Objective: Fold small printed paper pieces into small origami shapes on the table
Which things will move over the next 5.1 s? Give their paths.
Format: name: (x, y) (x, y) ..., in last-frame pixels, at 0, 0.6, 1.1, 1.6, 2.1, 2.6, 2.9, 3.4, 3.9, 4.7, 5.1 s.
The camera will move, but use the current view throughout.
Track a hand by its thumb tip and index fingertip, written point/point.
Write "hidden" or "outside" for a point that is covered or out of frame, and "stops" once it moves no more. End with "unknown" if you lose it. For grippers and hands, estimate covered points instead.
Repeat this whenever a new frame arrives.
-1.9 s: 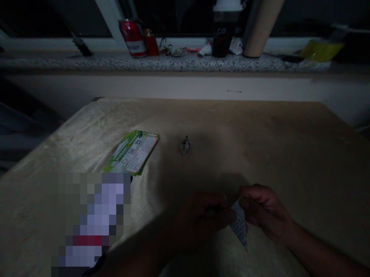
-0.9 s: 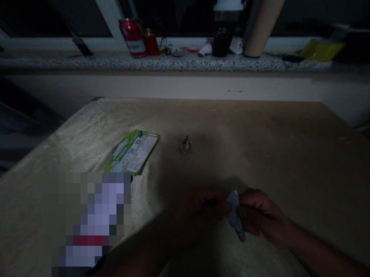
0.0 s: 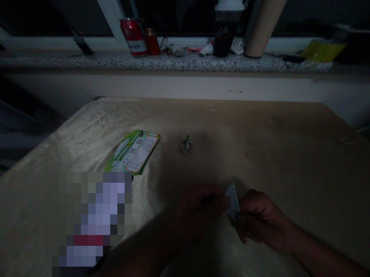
folded printed paper piece: (232, 203) (229, 196) (226, 187) (217, 182) (206, 185) (208, 183) (210, 181) (211, 174) (211, 177) (223, 188) (222, 192)
left hand: (231, 198)/(225, 212) (226, 191)/(222, 205) (225, 184)/(220, 194) (212, 181)/(215, 182) (203, 185)/(207, 183) (208, 188)/(210, 182) (210, 184)/(212, 181) (213, 180)/(214, 180) (210, 179)/(212, 179) (221, 178)/(222, 183) (222, 189)/(218, 189)
right hand: (234, 216)/(246, 245) (235, 217)/(243, 241) (231, 200)/(236, 218) (217, 194)/(219, 196) (206, 196)/(209, 196) (207, 196)/(210, 198) (211, 195)/(213, 193) (213, 189)/(214, 190) (213, 186)/(215, 189) (219, 185)/(222, 183) (214, 191)/(224, 192)

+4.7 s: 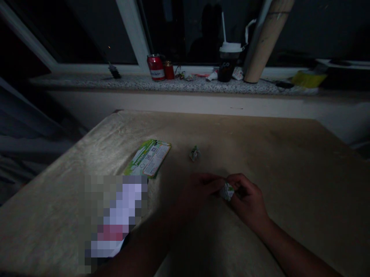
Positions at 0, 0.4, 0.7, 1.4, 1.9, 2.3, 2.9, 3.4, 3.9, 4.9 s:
folded printed paper piece: (227, 192) (226, 195) (227, 197) (227, 201) (221, 190) (221, 188) (222, 193) (222, 198) (223, 200) (225, 211)
left hand: (225, 182)/(226, 187) (226, 191)/(223, 192) (227, 196)/(221, 188) (228, 199)/(224, 194) (220, 186)/(218, 186) (222, 185)/(217, 183) (226, 191)/(221, 195) (228, 194)/(224, 208) (227, 193)/(218, 212) (226, 202)/(214, 214)
right hand: (224, 189)/(226, 187) (220, 194)/(228, 195) (218, 197)/(228, 196) (221, 201)/(231, 198) (225, 199)/(232, 205) (225, 195)/(228, 207) (228, 193)/(229, 208) (228, 193)/(231, 211) (227, 194)/(231, 211) (223, 200)/(235, 215)

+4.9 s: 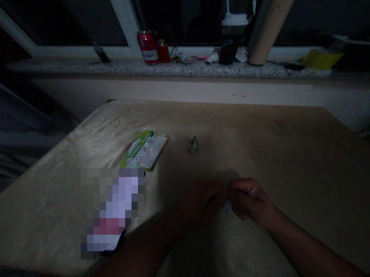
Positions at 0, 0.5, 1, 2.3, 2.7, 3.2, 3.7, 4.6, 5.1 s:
folded printed paper piece: (227, 203) (226, 203) (228, 203) (226, 204) (227, 202) (225, 182) (223, 197) (227, 204) (229, 203)
left hand: (228, 194)/(214, 207) (229, 191)/(216, 205) (230, 191)/(217, 205) (229, 191)/(221, 205) (228, 188)/(221, 197) (224, 184)/(222, 190) (228, 190)/(226, 195) (227, 193)/(230, 199) (228, 193)/(229, 196)
right hand: (225, 192)/(237, 207) (228, 195)/(238, 210) (231, 196)/(240, 212) (229, 197)/(243, 215) (230, 192)/(239, 208) (231, 182)/(232, 201) (228, 196)/(233, 214) (226, 191)/(234, 214) (229, 192)/(234, 213)

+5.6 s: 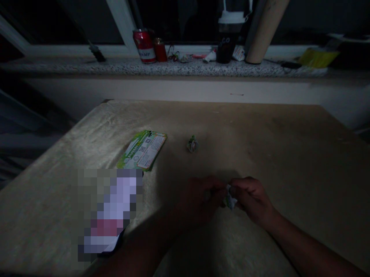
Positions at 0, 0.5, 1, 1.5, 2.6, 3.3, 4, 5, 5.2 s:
folded printed paper piece: (230, 198) (228, 204) (226, 209) (229, 196) (224, 187) stops
left hand: (228, 193)/(229, 201) (228, 197)/(223, 197) (227, 199)/(222, 197) (228, 188)/(222, 198) (223, 179)/(216, 200) (218, 188)/(221, 181) stops
right hand: (227, 188)/(234, 209) (225, 193)/(237, 211) (224, 196)/(239, 211) (228, 187)/(233, 205) (227, 183)/(231, 201) (225, 185)/(224, 185) (226, 193)/(220, 183) (231, 186)/(220, 184) (231, 184)/(221, 183)

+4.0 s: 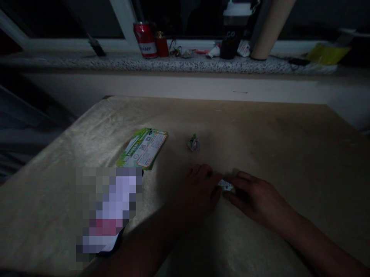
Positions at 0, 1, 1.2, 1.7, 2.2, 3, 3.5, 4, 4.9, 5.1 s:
folded printed paper piece: (225, 185) (225, 185) (225, 185) (224, 185) (224, 184) (227, 188) (231, 193) (232, 190) (246, 183) (248, 187)
left hand: (219, 189)/(223, 180) (221, 190)/(223, 181) (221, 190)/(223, 181) (222, 190)/(220, 185) (221, 188)/(219, 188) (222, 187)/(222, 182) (228, 187)/(226, 193) (224, 181)/(222, 188) (240, 204)/(241, 209) (246, 211)/(246, 217)
right hand: (228, 192)/(221, 182) (232, 185)/(221, 183) (232, 184)/(222, 182) (236, 191)/(231, 194) (231, 194)/(228, 190) (227, 188)/(229, 189) (231, 187)/(231, 192) (232, 181)/(232, 186) (251, 165)/(249, 166) (252, 167)/(250, 169)

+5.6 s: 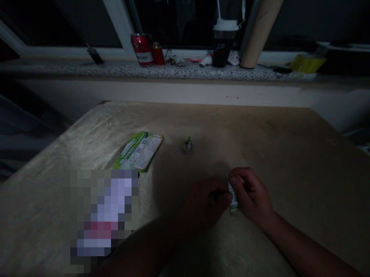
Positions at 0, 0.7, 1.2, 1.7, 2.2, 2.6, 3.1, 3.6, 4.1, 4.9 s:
folded printed paper piece: (232, 197) (225, 189) (226, 193) (227, 198) (229, 206) (228, 212) (230, 227) (225, 227) (225, 221) (215, 194)
left hand: (232, 197)/(228, 199) (224, 190)/(222, 193) (229, 191)/(227, 197) (231, 197)/(231, 203) (235, 204)/(235, 210) (238, 210)/(241, 219) (238, 230)/(227, 232) (239, 229)/(230, 235) (238, 220)/(221, 226) unknown
right hand: (230, 178)/(229, 180) (228, 189)/(237, 204) (228, 190)/(239, 206) (229, 193)/(238, 210) (231, 191)/(241, 212) (230, 195)/(241, 215) (234, 215)/(237, 224) (237, 217)/(248, 231) (236, 200)/(250, 220) (220, 195)/(219, 196)

